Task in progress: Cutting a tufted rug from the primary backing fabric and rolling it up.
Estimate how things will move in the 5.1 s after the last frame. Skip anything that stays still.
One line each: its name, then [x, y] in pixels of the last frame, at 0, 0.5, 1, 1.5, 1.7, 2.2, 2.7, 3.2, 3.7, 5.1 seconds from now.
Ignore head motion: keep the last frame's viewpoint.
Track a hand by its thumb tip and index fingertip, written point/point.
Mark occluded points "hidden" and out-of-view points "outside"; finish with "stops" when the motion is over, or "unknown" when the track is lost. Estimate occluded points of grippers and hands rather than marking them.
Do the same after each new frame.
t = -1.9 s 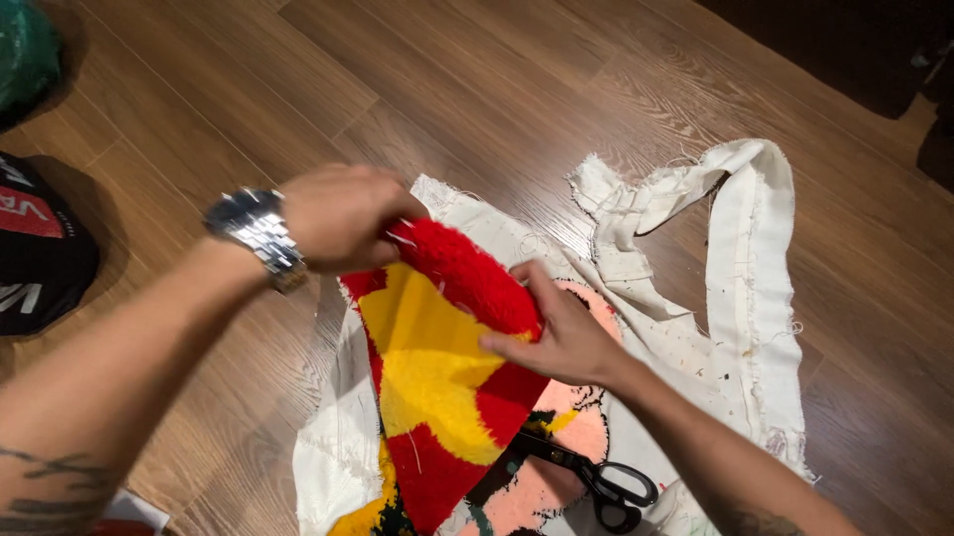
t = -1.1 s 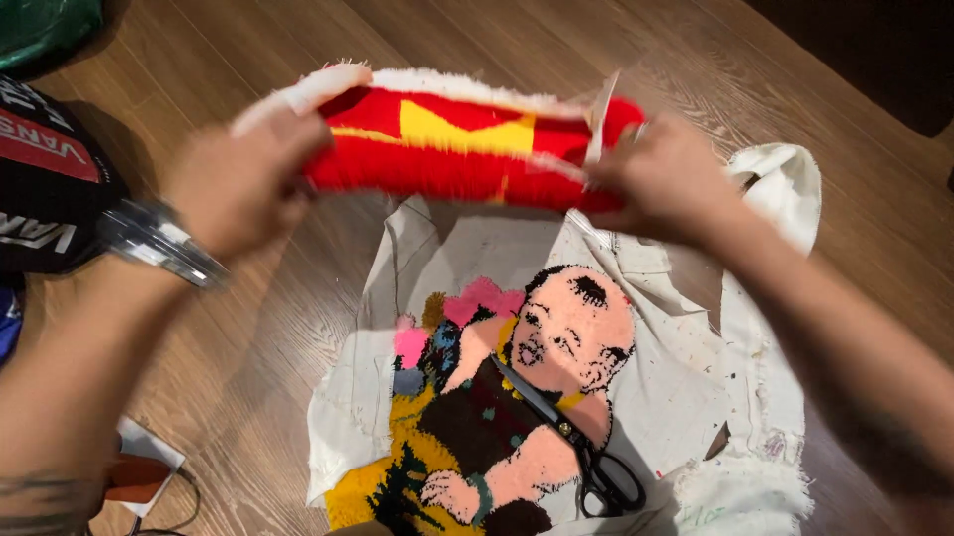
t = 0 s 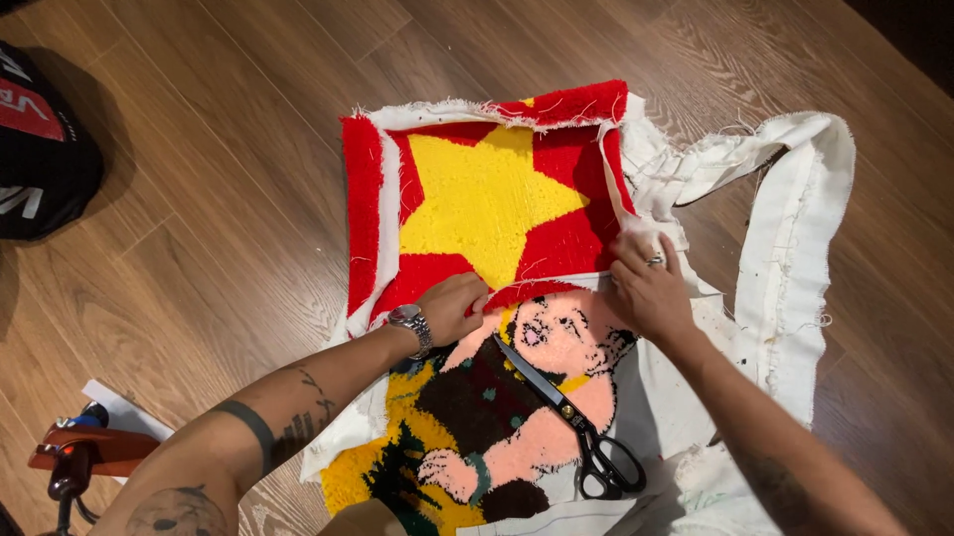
red tufted rug with yellow star: [489, 201] [501, 214] [497, 214] [500, 214] [503, 214] [503, 219] [495, 223] [483, 216] [471, 197] [354, 83]
left hand: [479, 315]/[473, 308] [459, 335]/[497, 306] [447, 351]/[481, 314] [435, 366]/[442, 316] [431, 366]/[429, 327] [405, 344]/[409, 304] [339, 343]/[354, 320] [394, 333]/[393, 298] [332, 308]/[337, 259] [305, 175]/[290, 204]
right hand: [615, 279]/[616, 279] [607, 320]/[562, 296] [608, 323]/[561, 297] [610, 323]/[563, 297] [612, 323]/[565, 300] [614, 325]/[570, 307] [602, 337]/[594, 297] [615, 319]/[623, 291] [602, 288]/[601, 266] [521, 107]/[511, 66]

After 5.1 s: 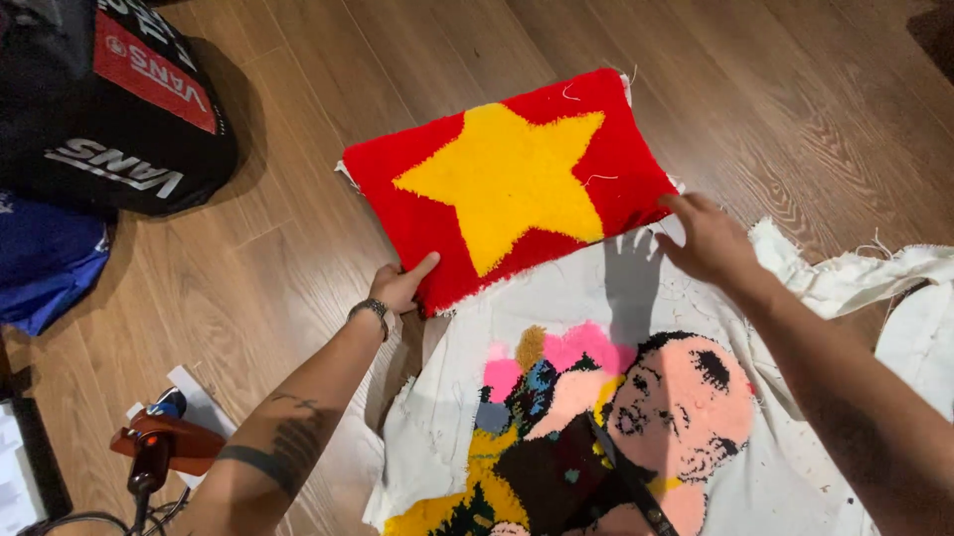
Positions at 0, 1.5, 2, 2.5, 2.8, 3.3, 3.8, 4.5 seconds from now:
red tufted rug with yellow star: [507, 186] [494, 199] [496, 159] [476, 112] [468, 83] [485, 71] [502, 53] [514, 36]
left hand: [443, 257]/[410, 271] [463, 248]/[454, 209] [524, 198]/[494, 159] [499, 138]/[476, 107] [499, 106]/[476, 80] [496, 56]/[483, 49] [531, 69]/[506, 28] [534, 60]/[510, 16]
right hand: [662, 240]/[657, 201] [608, 242]/[631, 250] [612, 167]/[637, 183] [586, 119]/[621, 134] [582, 82]/[595, 69] [580, 113]/[573, 86] [566, 52]/[582, 52] [550, 16]/outside

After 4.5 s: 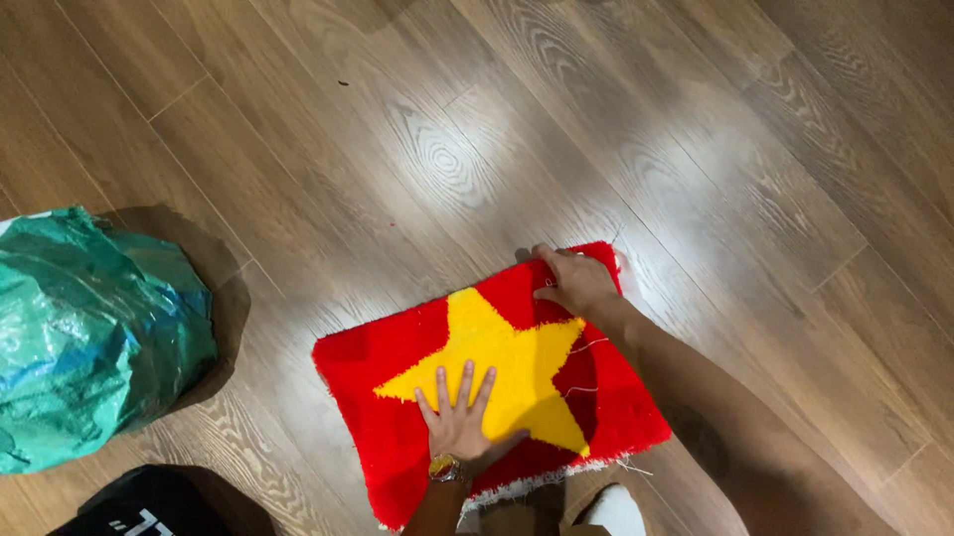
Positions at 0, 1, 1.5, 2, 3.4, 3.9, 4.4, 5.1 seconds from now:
red tufted rug with yellow star: [499, 375] [512, 418] [520, 415] [521, 412] [532, 416] [522, 419] [522, 425] [523, 427]
left hand: [534, 430]/[494, 372] [505, 336]/[503, 303] [513, 344]/[513, 329] [546, 296]/[517, 311] [547, 324]/[507, 295] [508, 323]/[492, 316] [483, 344]/[462, 327] [444, 340]/[425, 338]
right hand: [544, 298]/[537, 256] [569, 350]/[580, 312] [578, 338]/[591, 312] [594, 336]/[588, 293] [589, 357]/[579, 309] [535, 359]/[543, 313] [539, 359]/[509, 317] [532, 363]/[507, 324]

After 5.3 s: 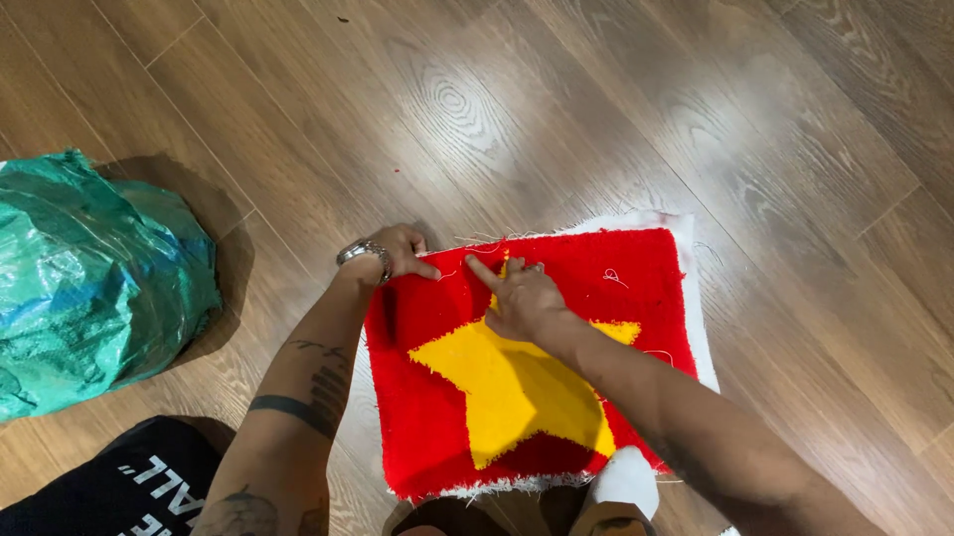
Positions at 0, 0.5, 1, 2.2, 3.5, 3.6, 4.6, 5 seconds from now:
red tufted rug with yellow star: [529, 365] [534, 365] [535, 369] [528, 355] [547, 339] [543, 339] stops
left hand: [436, 279]/[418, 265] [431, 286]/[406, 271] [397, 285]/[391, 284] [453, 310]/[425, 267] [522, 297]/[498, 247] [528, 290]/[501, 248] [587, 289]/[574, 234] [586, 290]/[574, 235]
right hand: [489, 309]/[477, 257] [470, 320]/[462, 272] [476, 309]/[426, 269] [473, 303]/[457, 270] [562, 304]/[606, 229] [563, 304]/[606, 228] [579, 306]/[600, 222] [584, 315]/[615, 237]

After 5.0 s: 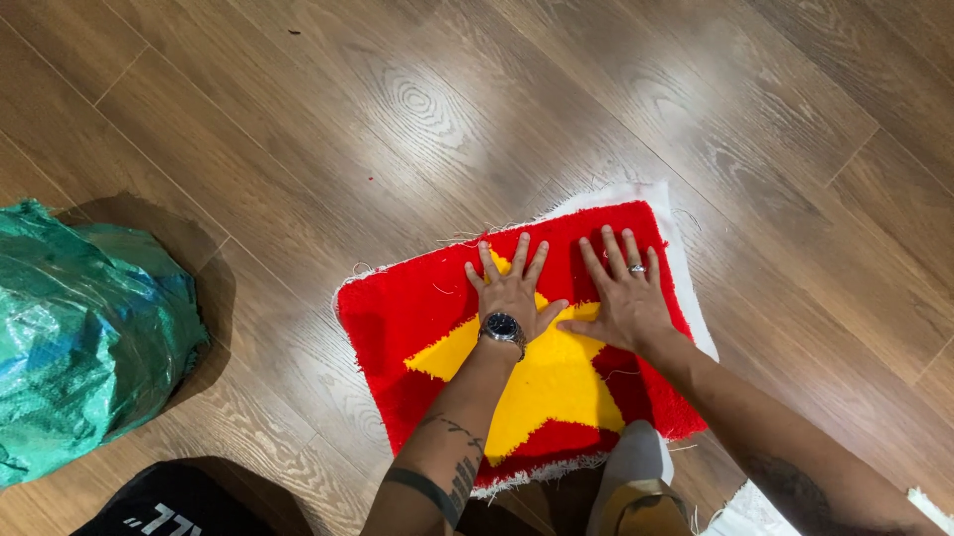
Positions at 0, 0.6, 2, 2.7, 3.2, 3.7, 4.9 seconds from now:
red tufted rug with yellow star: [522, 345] [535, 352] [549, 355] [540, 352] [537, 365] [531, 376] [547, 384]
left hand: [561, 298]/[543, 244] [512, 322]/[496, 277] [428, 430]/[403, 435] [418, 437]/[411, 456] [441, 469]/[437, 464] [436, 474]/[424, 466] [448, 481]/[444, 459]
right hand: [562, 323]/[583, 241] [546, 351]/[553, 257] [548, 358]/[559, 259] [421, 402]/[399, 380] [385, 367]/[362, 370] [375, 359]/[341, 363] [382, 343]/[381, 345]

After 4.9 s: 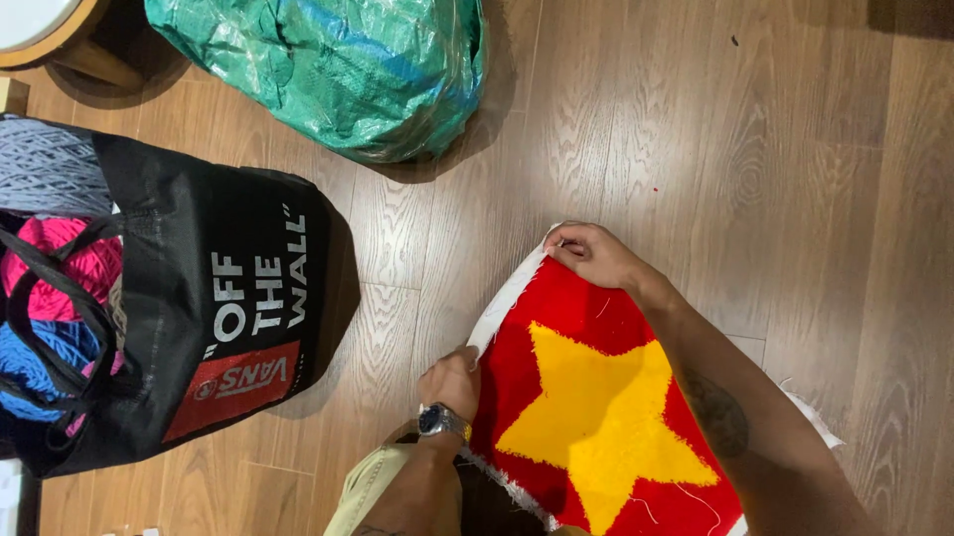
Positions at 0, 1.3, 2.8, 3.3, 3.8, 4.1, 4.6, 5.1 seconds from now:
red tufted rug with yellow star: [611, 402] [620, 427] [627, 432] [633, 430] [630, 426] [625, 428] [631, 426] [643, 429]
left hand: [468, 372]/[475, 357] [524, 419]/[534, 358] [578, 372]/[568, 325] [573, 370]/[584, 336] [543, 400]/[507, 358] [533, 416]/[498, 387] [497, 442]/[518, 391] [540, 459]/[560, 415]
right hand: [553, 255]/[549, 254] [585, 312]/[573, 282] [600, 310]/[579, 293] [590, 341]/[582, 308] [596, 326]/[584, 300] [594, 321]/[579, 293] [620, 327]/[610, 304] [650, 358]/[640, 333]

